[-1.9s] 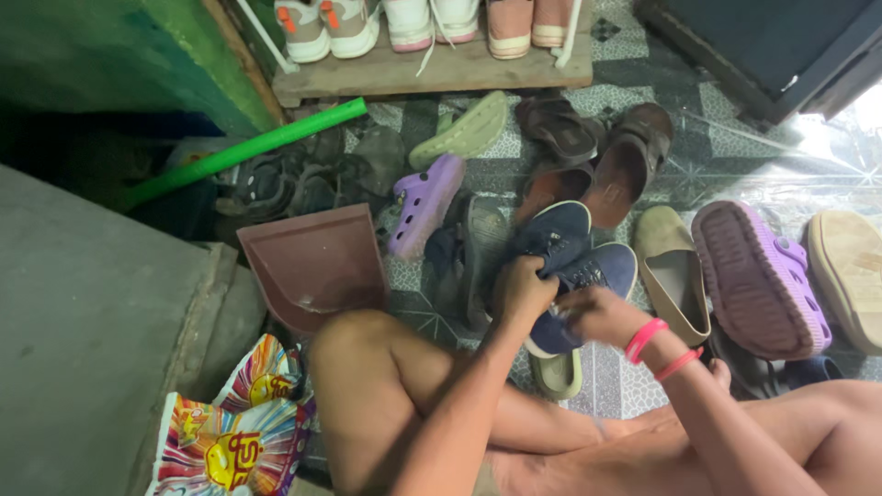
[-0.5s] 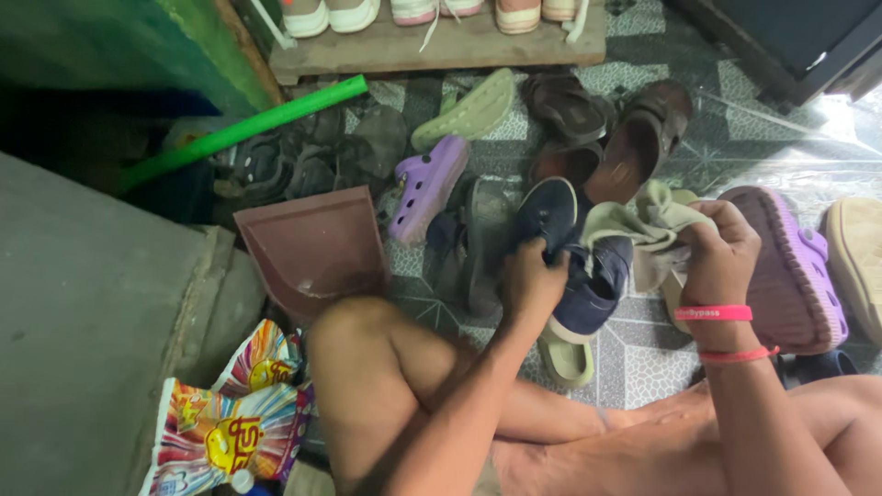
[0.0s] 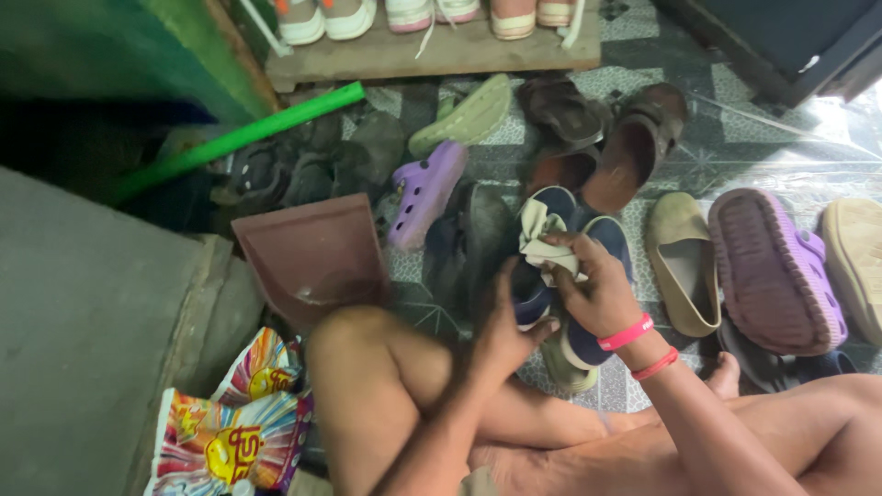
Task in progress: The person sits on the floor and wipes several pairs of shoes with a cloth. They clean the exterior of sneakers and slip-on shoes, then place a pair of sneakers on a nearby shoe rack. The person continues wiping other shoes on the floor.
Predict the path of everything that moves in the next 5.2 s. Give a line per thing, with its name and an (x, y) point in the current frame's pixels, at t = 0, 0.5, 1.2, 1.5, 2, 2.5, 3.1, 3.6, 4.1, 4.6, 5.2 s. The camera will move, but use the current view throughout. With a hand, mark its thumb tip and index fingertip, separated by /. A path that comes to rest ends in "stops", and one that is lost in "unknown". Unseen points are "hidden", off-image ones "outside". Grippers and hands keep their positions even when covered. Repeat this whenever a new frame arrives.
navy sneaker with white sole: (537, 259) (556, 239) (561, 231) (571, 234) (563, 238) (550, 235) (559, 251) (560, 251) (548, 249) (549, 244) (536, 249)
navy sneaker with white sole: (601, 276) (601, 276) (601, 276) (601, 276) (601, 276) (601, 276) (601, 276) (601, 276) (601, 276) (626, 281) (599, 288)
pale grey-green cloth: (547, 240) (574, 262) (598, 254) (558, 282) (609, 251) (582, 250) (589, 221) (590, 235) (631, 218) stops
left hand: (556, 325)/(512, 257) (545, 312)/(523, 251) (548, 306)/(529, 245) (541, 309)/(531, 250) (559, 302)/(536, 275) (558, 304)/(539, 287) (577, 318)/(569, 304) (572, 314)/(570, 305) (567, 308)/(556, 296) (559, 305)/(556, 289) (533, 280)/(505, 266)
right hand: (560, 272)/(548, 240) (578, 267)/(576, 247) (611, 257)/(608, 240) (564, 291)/(553, 262) (632, 284)/(662, 249) (599, 297)/(613, 226) (602, 253)/(612, 235) (606, 265)/(608, 263) (635, 300)/(663, 281) (659, 285)/(646, 260) (599, 309)/(637, 295)

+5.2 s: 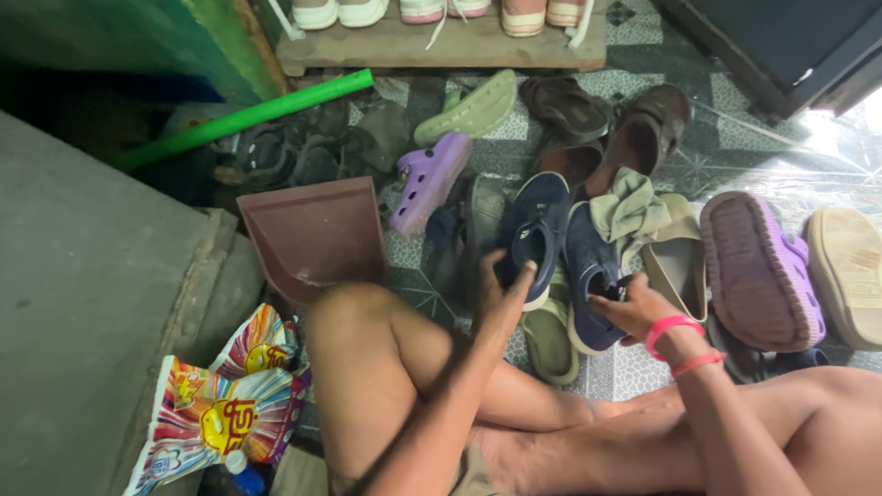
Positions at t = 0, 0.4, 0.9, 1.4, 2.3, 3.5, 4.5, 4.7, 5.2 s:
navy sneaker with white sole: (533, 237) (540, 250) (502, 248) (510, 218) outside outside outside stops
navy sneaker with white sole: (593, 276) (598, 262) (571, 256) (569, 230) outside outside outside outside outside
left hand: (529, 266)/(503, 253) (550, 279)/(524, 256) (507, 291)/(482, 249) (517, 278)/(489, 235) outside outside outside outside outside
right hand: (591, 299)/(629, 288) (606, 270)/(588, 274) (609, 295)/(616, 262) (600, 299)/(621, 254) outside outside outside stops

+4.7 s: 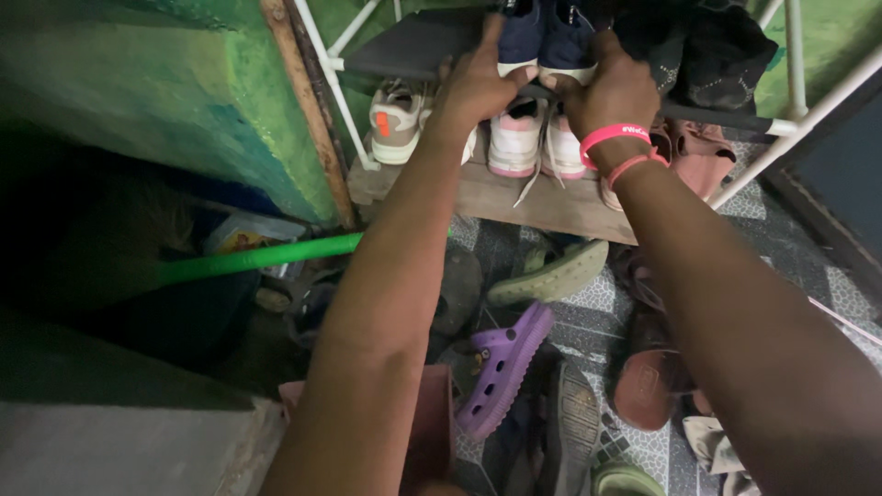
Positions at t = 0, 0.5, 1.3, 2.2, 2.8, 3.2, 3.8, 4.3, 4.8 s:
navy sneaker with white sole: (568, 39) (569, 42) (563, 44) (587, 51) hidden hidden hidden hidden hidden
pale grey-green cloth: (714, 449) (714, 449) (714, 449) (714, 449) (714, 449) (714, 449) (714, 449) (740, 438) outside
green slide sandal: (628, 481) (628, 481) (628, 481) (628, 481) (628, 481) (628, 481) outside outside outside
left hand: (531, 71)/(495, 3) (535, 74)/(499, 11) (531, 80)/(484, 11) (670, 481)/(666, 430) outside outside outside outside outside
right hand: (546, 80)/(593, 48) (549, 83)/(593, 44) (557, 102)/(598, 39) outside/(680, 434) outside outside outside outside/(737, 477) outside

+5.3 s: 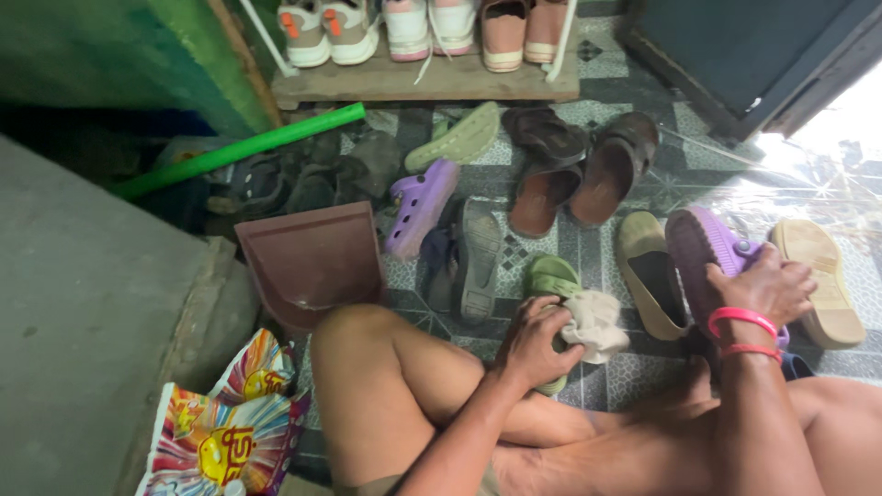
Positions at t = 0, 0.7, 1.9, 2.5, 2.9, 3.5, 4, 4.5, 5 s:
pale grey-green cloth: (594, 324) (581, 319) (634, 301) (628, 264) (602, 293) (601, 301) (596, 298) (575, 292) (585, 270)
khaki slip-on shoe: (649, 273) (648, 262) (574, 260) (589, 240) (605, 252) (594, 238) (536, 273) (542, 268) (533, 288)
left hand: (579, 345)/(569, 316) (572, 326)/(561, 305) (604, 332)/(608, 318) (593, 308)/(586, 273) (574, 257)/(578, 244) (581, 248)/(591, 230) (540, 269)/(547, 265) (538, 250)/(564, 254) (550, 278)/(568, 275)
right hand: (710, 272)/(764, 256) (633, 297)/(654, 281) (636, 268)/(649, 264) (623, 266)/(626, 247) (622, 267)/(630, 244) (594, 277)/(596, 242) (622, 254)/(623, 257) (583, 294)/(578, 271) (602, 272)/(610, 236)

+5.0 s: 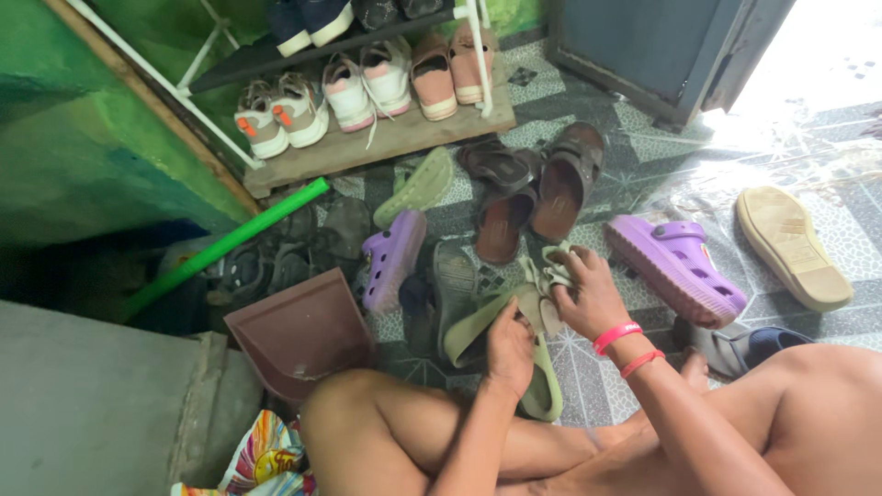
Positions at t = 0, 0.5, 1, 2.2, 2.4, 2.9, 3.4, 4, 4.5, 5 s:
pale grey-green cloth: (546, 287) (539, 275) (552, 269) (524, 263) (547, 258) (557, 265) (517, 290) (481, 293) (490, 297) (518, 257)
khaki slip-on shoe: (493, 317) (493, 313) (500, 311) (482, 295) (496, 290) (518, 308) (505, 322) (511, 312) (519, 303) (502, 308)
left hand: (514, 301)/(531, 295) (510, 290)/(538, 279) (483, 291)/(533, 279) (481, 269)/(527, 265) (485, 272)/(533, 264) (569, 326)/(548, 281) (573, 330)/(547, 282) (582, 330)/(567, 300) (574, 333)/(556, 289) (565, 323)/(545, 279)
right hand: (560, 285)/(557, 250) (558, 282)/(548, 254) (564, 284)/(552, 252) (549, 281)/(533, 248) (565, 273)/(551, 244) (568, 270)/(551, 249) (528, 311)/(506, 282) (524, 314)/(503, 287) (524, 329)/(492, 316) (547, 264)/(523, 246)

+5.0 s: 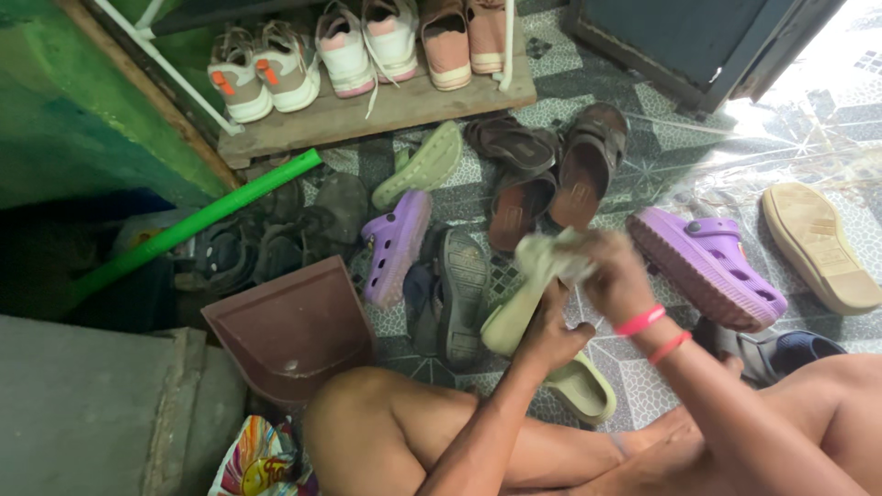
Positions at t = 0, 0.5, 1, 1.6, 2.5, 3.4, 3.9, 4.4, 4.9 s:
pale grey-green cloth: (551, 258) (543, 263) (579, 254) (529, 331) (614, 255) (533, 313) (565, 262) (524, 320) (553, 268)
khaki slip-on shoe: (518, 309) (540, 274) (536, 254) (519, 261) (575, 261) (559, 294) (542, 305) (558, 291) (538, 307)
left hand: (589, 329)/(565, 279) (555, 291)/(554, 256) (474, 264)/(526, 248) (453, 261)/(504, 252) (565, 287)/(562, 270) (487, 263)/(538, 255) (479, 269)/(526, 257) (478, 265)/(524, 257) (485, 264)/(525, 259)
right hand: (583, 267)/(560, 247) (587, 298)/(561, 266) (587, 264)/(584, 230) (547, 355)/(539, 312) (606, 249)/(610, 246) (559, 326)/(551, 293) (583, 271)/(582, 247) (544, 335)/(540, 316) (569, 275)/(568, 255)

